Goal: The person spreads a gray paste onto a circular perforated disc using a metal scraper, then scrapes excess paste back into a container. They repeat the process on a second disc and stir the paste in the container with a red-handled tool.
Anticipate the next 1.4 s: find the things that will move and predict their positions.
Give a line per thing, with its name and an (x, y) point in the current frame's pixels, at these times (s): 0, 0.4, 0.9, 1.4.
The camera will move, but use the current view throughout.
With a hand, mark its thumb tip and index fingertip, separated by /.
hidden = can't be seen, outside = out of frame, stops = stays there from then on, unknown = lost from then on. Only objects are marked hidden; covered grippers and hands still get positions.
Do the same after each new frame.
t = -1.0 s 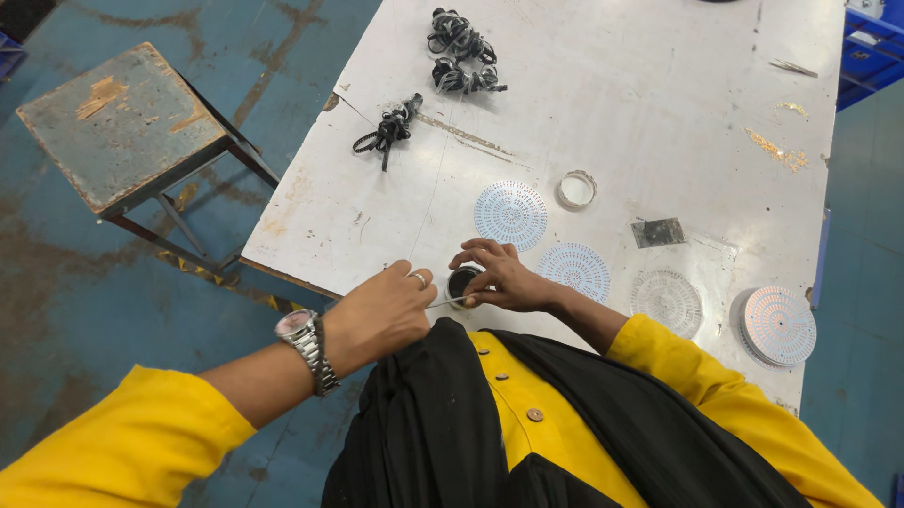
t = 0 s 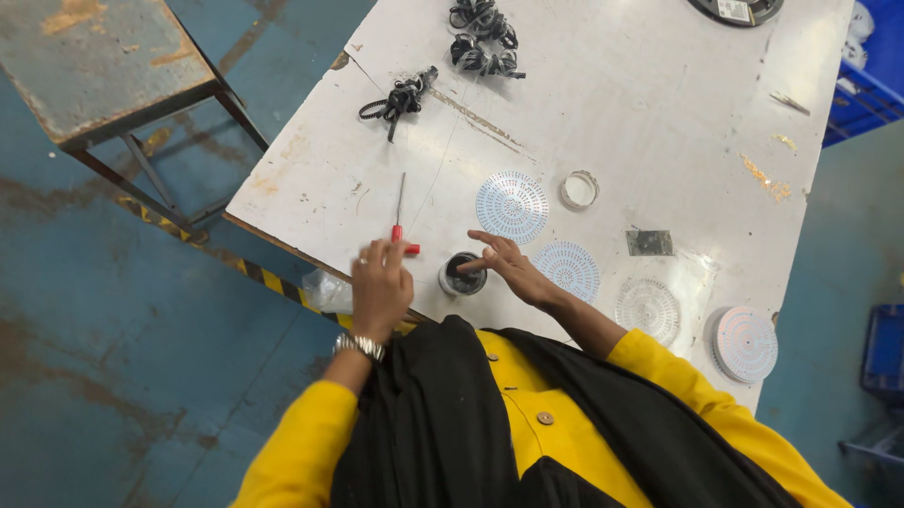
left hand: (405, 273)/(406, 246) (473, 302)/(449, 251) (469, 296)/(465, 246) (466, 292)/(458, 249)
right hand: (485, 251)/(461, 270) (500, 243)/(467, 262) (508, 230)/(471, 242) (485, 307)/(460, 266)

